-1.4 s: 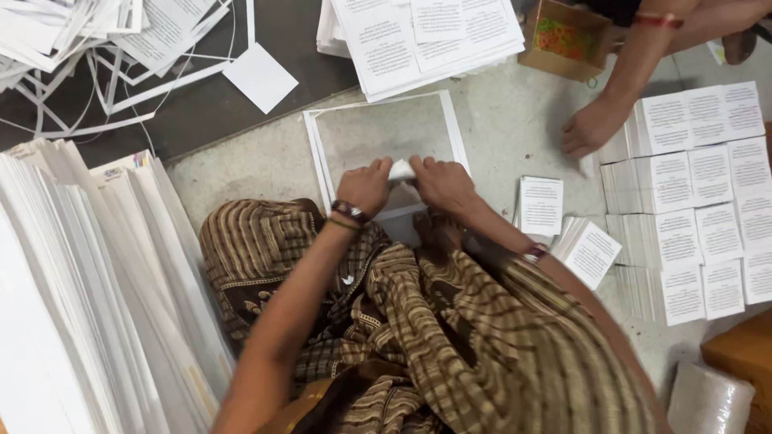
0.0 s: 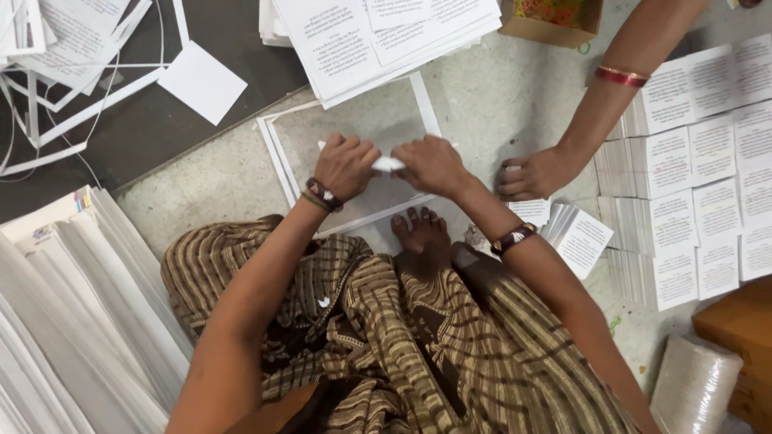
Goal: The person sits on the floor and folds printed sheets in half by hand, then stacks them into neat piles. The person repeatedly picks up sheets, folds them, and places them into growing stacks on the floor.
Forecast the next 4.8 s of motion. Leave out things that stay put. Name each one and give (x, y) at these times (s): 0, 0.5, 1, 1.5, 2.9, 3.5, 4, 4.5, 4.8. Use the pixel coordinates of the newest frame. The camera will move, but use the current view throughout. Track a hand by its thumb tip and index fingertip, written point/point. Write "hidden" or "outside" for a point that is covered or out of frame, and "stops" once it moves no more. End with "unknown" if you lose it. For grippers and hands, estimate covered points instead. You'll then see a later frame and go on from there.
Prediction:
stack of small printed cards: (386, 163) (422, 294) (435, 287) (221, 201) (366, 184) (362, 179) (369, 185) (385, 177) (406, 167)
stack of small printed cards: hidden hidden hidden (588, 215) (583, 252) hidden hidden hidden hidden
left hand: (380, 165)/(373, 160) (414, 300)/(409, 272) (414, 218)/(429, 249) (179, 162)/(197, 160) (360, 172)/(366, 160) (355, 161)/(359, 149) (372, 194)/(351, 158) (371, 190)/(351, 147) (351, 175)/(334, 147)
right hand: (395, 174)/(401, 161) (441, 306)/(451, 276) (448, 277)/(437, 268) (592, 189)/(594, 188) (368, 193)/(367, 164) (373, 202)/(356, 166) (387, 198)/(378, 168) (404, 193)/(417, 141) (425, 178)/(430, 157)

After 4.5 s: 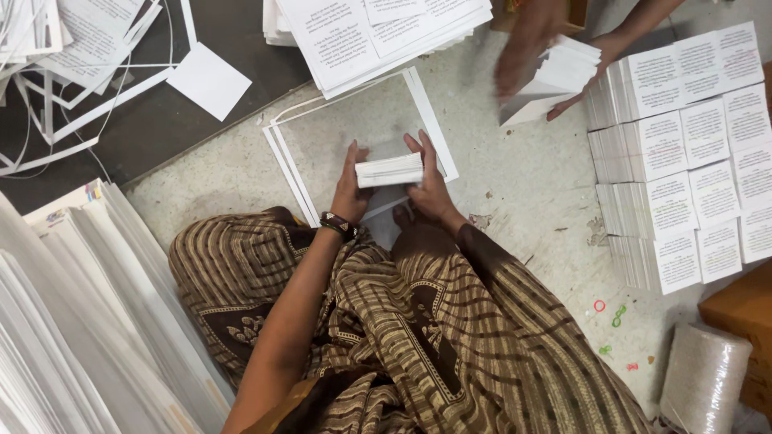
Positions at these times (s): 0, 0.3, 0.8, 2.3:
stack of small printed cards: (388, 170) (409, 161) (547, 157) hidden
left hand: (375, 185)/(354, 142) (355, 170)/(338, 142) (295, 171)/(277, 165) outside
right hand: (408, 185)/(419, 134) (428, 170)/(432, 151) (565, 165)/(559, 156) (488, 40)/(490, 38)

